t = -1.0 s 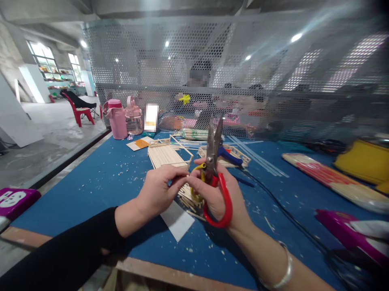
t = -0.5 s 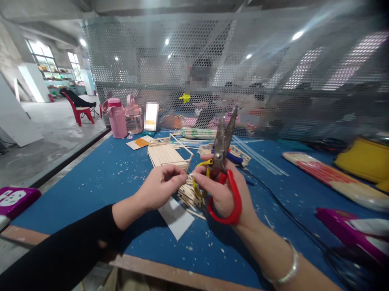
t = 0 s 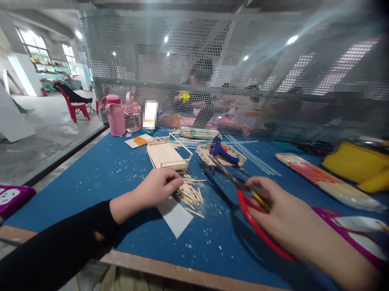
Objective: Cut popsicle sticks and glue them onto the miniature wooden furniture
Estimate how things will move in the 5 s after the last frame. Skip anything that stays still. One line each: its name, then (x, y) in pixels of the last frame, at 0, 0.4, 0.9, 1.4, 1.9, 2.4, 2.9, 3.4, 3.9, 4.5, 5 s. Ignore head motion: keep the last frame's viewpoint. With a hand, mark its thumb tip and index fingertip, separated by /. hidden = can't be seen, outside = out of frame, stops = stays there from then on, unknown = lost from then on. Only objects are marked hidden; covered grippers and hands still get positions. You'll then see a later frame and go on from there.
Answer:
scissors with red and yellow handles: (249, 196) (258, 210) (251, 203) stops
white sandpaper strip: (173, 213) (173, 213) (173, 213) (173, 213) (173, 213) (183, 208) (180, 205) (180, 205) (182, 205) stops
tiny wooden stick piece: (183, 180) (176, 178) (180, 184) (184, 191) (186, 189) (179, 199) hidden hidden hidden hidden hidden
left hand: (182, 180)/(179, 188) (176, 177)/(175, 184) (172, 197)/(171, 206) (184, 191)/(184, 199) (186, 187)/(186, 200) (197, 264)/(185, 226) (186, 239)/(186, 221) (182, 234)/(185, 218) (190, 238)/(186, 218) (189, 239)/(186, 218) (188, 243)/(185, 216)
right hand: (237, 199)/(241, 188) (249, 208)/(247, 202) (179, 198)/(168, 191) (188, 195)/(179, 186) (189, 185)/(184, 190) (179, 194)/(181, 201) (177, 193)/(183, 202) (177, 193)/(180, 202) (174, 190)/(175, 198) (171, 189)/(172, 198) (171, 191)/(176, 200)

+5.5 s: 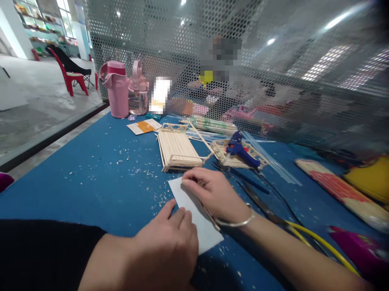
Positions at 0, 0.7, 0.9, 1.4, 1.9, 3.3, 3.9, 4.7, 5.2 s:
tiny wooden stick piece: hidden (199, 206) (197, 204) (204, 199) (187, 203) hidden hidden hidden (197, 190)
left hand: (204, 283)/(191, 230) (198, 204)/(196, 212) (200, 200)/(195, 210) (203, 218)/(200, 218) (198, 265)/(188, 239) (199, 261)/(188, 240) (197, 266)/(187, 243) (198, 265)/(187, 242) (196, 231)/(186, 232)
right hand: (182, 181)/(184, 188) (201, 205)/(201, 196) (199, 204)/(196, 196) (211, 197)/(201, 198) (189, 200)/(189, 206) (186, 190)/(191, 200) (188, 194)/(193, 203) (188, 196)/(193, 204) (195, 186)/(201, 203)

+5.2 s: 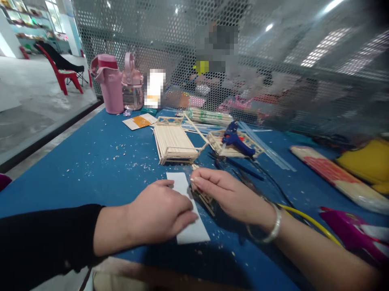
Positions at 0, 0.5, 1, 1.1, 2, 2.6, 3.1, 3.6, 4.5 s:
white sandpaper strip: (186, 205) (191, 209) (191, 209) (191, 209) (180, 199) (182, 195) (179, 195) stops
tiny wooden stick piece: (193, 179) (196, 195) (197, 192) (197, 192) (182, 212) (191, 198) hidden hidden hidden
left hand: (193, 218)/(184, 219) (211, 193)/(194, 206) (210, 190)/(194, 201) (211, 191)/(195, 203) (193, 254)/(193, 232) (193, 259)/(198, 244) (187, 254)/(191, 243) (189, 250)/(191, 240) (189, 251)/(192, 239)
right hand: (190, 176)/(197, 192) (198, 191)/(195, 200) (203, 182)/(192, 177) (197, 189)/(188, 186) (184, 206)/(186, 211) (196, 193)/(193, 201) (182, 202)/(180, 212) (181, 201)/(182, 214) (176, 201)/(179, 212)

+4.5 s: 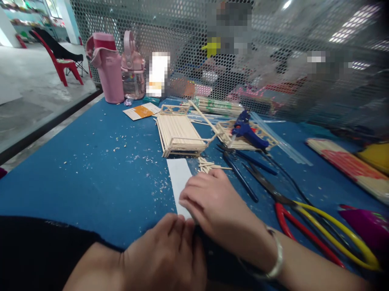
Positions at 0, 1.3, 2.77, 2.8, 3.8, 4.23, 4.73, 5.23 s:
white sandpaper strip: (184, 191) (197, 198) (192, 191) (192, 191) (186, 187) (197, 189) (203, 195) (214, 196)
tiny wooden stick piece: hidden (201, 185) (220, 163) (219, 163) (213, 168) (210, 170) (264, 234) (264, 195)
left hand: (195, 250)/(198, 237) (216, 179)/(198, 191) (236, 272)/(211, 228) (234, 260)/(213, 225) (206, 245)/(209, 232) (191, 208)/(193, 202) (195, 190)/(199, 193) (201, 197)/(203, 192)
right hand: (181, 196)/(185, 208) (204, 176)/(197, 184) (222, 160)/(217, 163) (222, 160)/(217, 163) (183, 182)/(186, 190) (211, 170)/(208, 178) (262, 229)/(249, 227) (269, 189)/(254, 191)

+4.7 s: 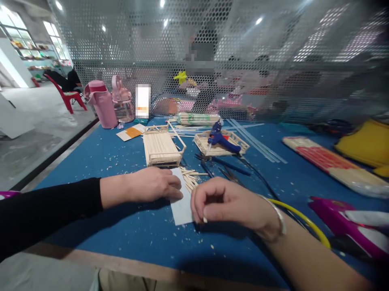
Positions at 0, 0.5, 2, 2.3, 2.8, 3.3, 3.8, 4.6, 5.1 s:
white sandpaper strip: (181, 199) (190, 199) (180, 202) (177, 198) (179, 198) (180, 200) (179, 199) (171, 200) (171, 200)
tiny wooden stick piece: (205, 219) (209, 191) (191, 182) (175, 187) hidden hidden hidden (174, 180) (170, 184)
left hand: (173, 195)/(178, 198) (178, 201)/(181, 197) (167, 200)/(177, 198) (180, 228)/(176, 214) (183, 224)/(180, 217) (191, 251)/(182, 223) (196, 258)/(183, 221) (175, 191)/(177, 198) (174, 180)/(170, 194)
right hand: (198, 214)/(201, 217) (206, 186)/(208, 189) (186, 178)/(192, 183) (177, 182)/(176, 188) (175, 183)/(180, 193) (174, 182)/(177, 192) (168, 183)/(172, 192) (175, 176)/(172, 182) (171, 184)/(168, 185)

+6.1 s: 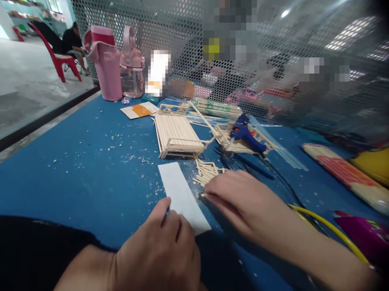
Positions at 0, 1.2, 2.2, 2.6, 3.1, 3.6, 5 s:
left hand: (199, 256)/(187, 243) (207, 278)/(191, 241) (197, 248)/(192, 230) (196, 260)/(192, 232) (202, 273)/(194, 227) (192, 150)/(180, 153) (173, 106)/(179, 105)
right hand: (206, 194)/(205, 201) (201, 200)/(199, 209) (201, 199)/(197, 210) (196, 198)/(193, 207) (196, 189)/(193, 198) (201, 181)/(195, 188) (194, 186)/(190, 195)

